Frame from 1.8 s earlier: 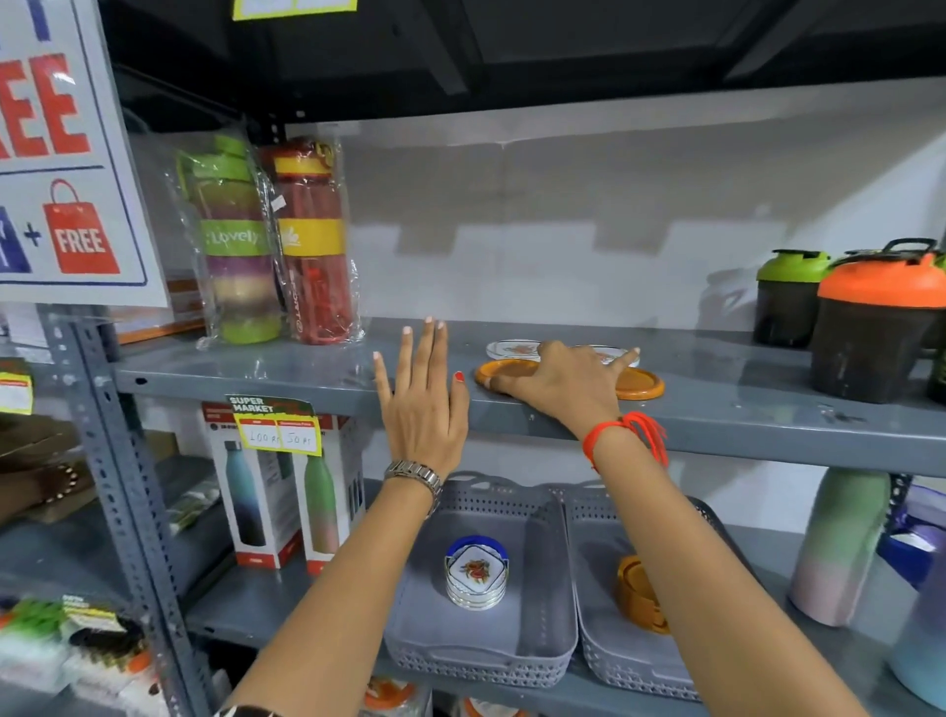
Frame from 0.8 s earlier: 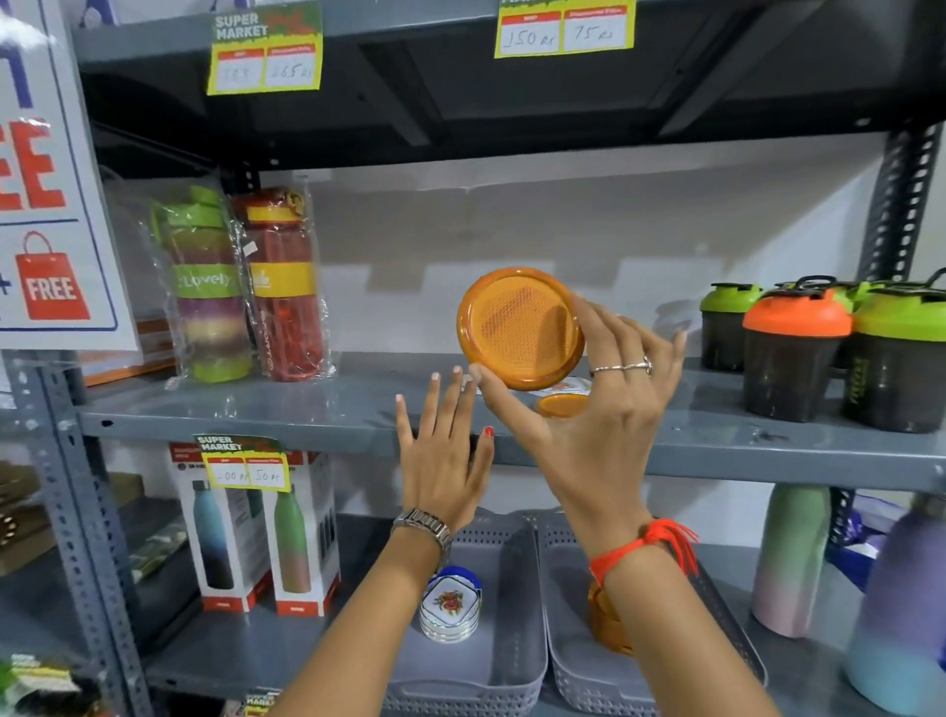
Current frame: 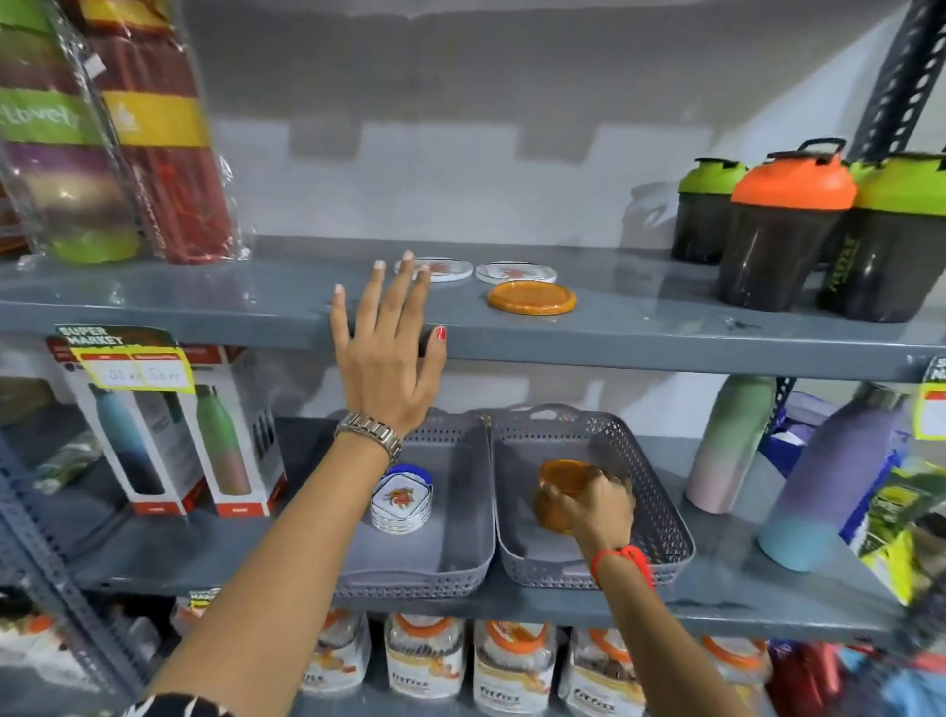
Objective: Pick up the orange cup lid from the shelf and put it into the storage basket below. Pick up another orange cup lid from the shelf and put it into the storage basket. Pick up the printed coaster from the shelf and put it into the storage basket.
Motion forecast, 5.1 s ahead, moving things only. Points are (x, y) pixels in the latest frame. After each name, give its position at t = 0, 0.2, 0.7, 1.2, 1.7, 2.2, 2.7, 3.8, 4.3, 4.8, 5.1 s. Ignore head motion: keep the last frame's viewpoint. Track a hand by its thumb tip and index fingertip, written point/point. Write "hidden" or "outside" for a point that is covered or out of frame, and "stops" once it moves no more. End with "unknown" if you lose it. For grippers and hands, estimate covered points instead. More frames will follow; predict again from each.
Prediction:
orange round cup lid: (566, 478) (563, 483) (557, 486) (563, 491) (576, 502) (576, 502) (576, 502) hidden hidden hidden hidden
orange round cup lid: (532, 297) (532, 297) (532, 297) (532, 297) (525, 293) (530, 216) (547, 185) (567, 484) stops
right hand: (548, 479)/(576, 488) (553, 483)/(592, 467) (552, 476)/(574, 479) (531, 364)/(532, 371) (499, 286)/(563, 299) (490, 271)/(585, 215) (497, 260)/(617, 191) (557, 485)/(580, 493) (541, 456)/(556, 464) (503, 250)/(537, 235) (476, 279)/(535, 263)

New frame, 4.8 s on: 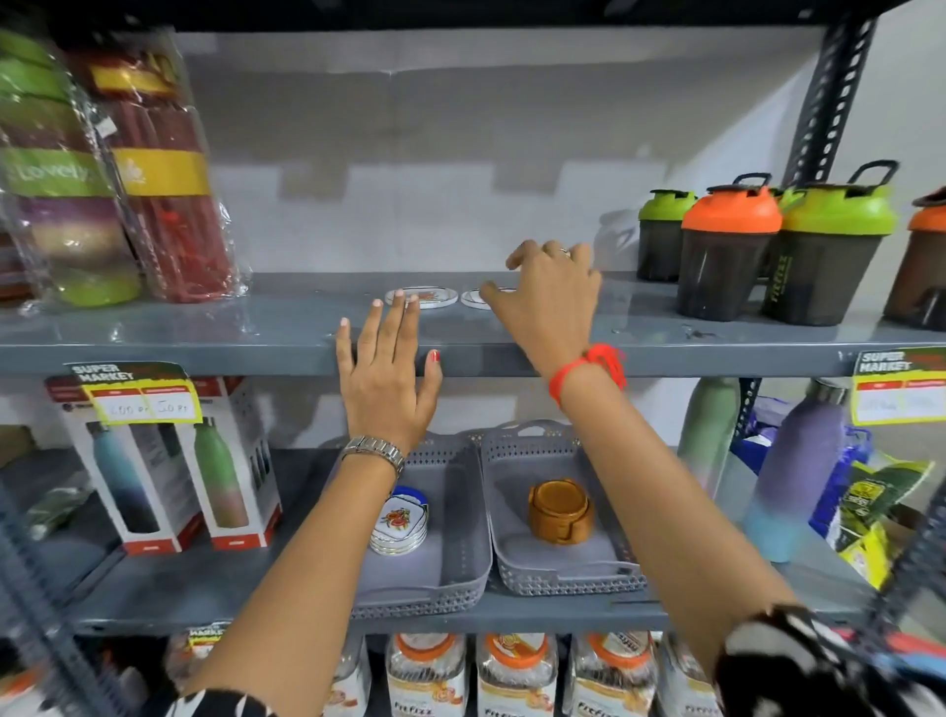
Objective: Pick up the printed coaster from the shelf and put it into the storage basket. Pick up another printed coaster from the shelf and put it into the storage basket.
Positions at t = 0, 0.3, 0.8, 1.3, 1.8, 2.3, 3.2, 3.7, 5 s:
white floral printed coaster: (485, 299) (484, 297) (497, 259) (558, 167) (570, 202) (542, 469) (557, 490) (426, 493) hidden
left hand: (429, 344)/(408, 295) (430, 346)/(411, 299) (430, 347)/(411, 298) (431, 345)/(411, 300) (432, 351)/(410, 314) (429, 348)/(409, 298) stops
right hand: (486, 278)/(515, 264) (462, 305)/(514, 288) (472, 279)/(530, 247) (496, 257)/(593, 189) (504, 294)/(595, 227) (521, 490)/(564, 475) (542, 495)/(573, 492) (408, 509)/(439, 495) unknown

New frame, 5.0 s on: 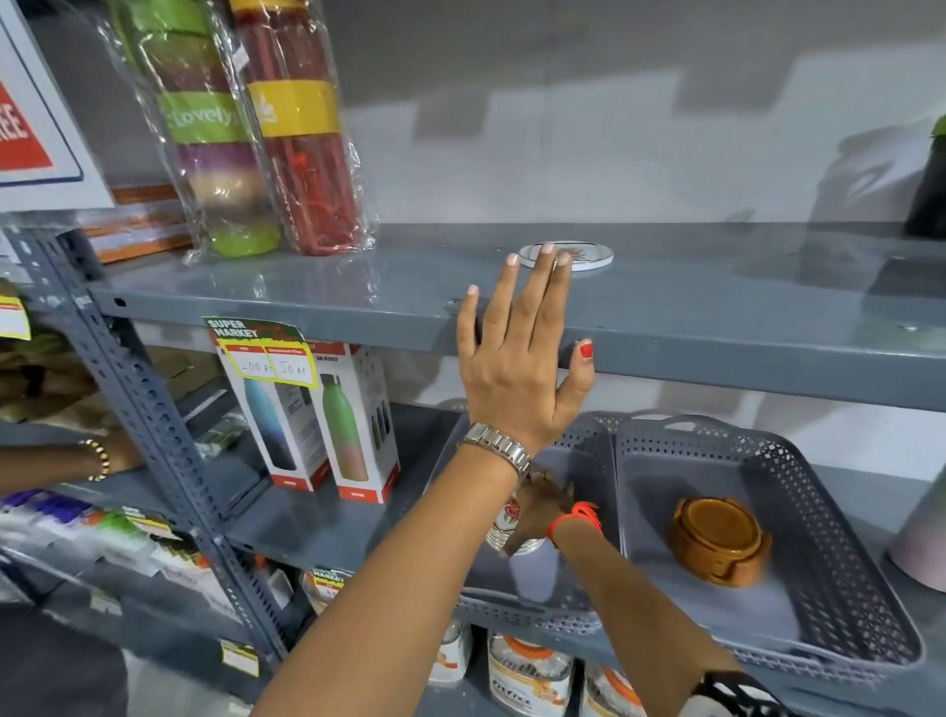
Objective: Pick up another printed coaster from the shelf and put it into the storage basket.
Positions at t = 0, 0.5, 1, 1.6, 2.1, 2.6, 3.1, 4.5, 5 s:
white floral printed coaster: (566, 256) (566, 256) (544, 256) (532, 226) (554, 47) (482, 338) (487, 549) (483, 514) (486, 518)
left hand: (581, 319)/(554, 256) (523, 322)/(491, 237) (449, 316)/(420, 258) (446, 318)/(420, 259) (446, 316)/(416, 257) (448, 326)/(420, 262) (445, 320)/(419, 256) (449, 313)/(419, 255) (448, 312)/(418, 254)

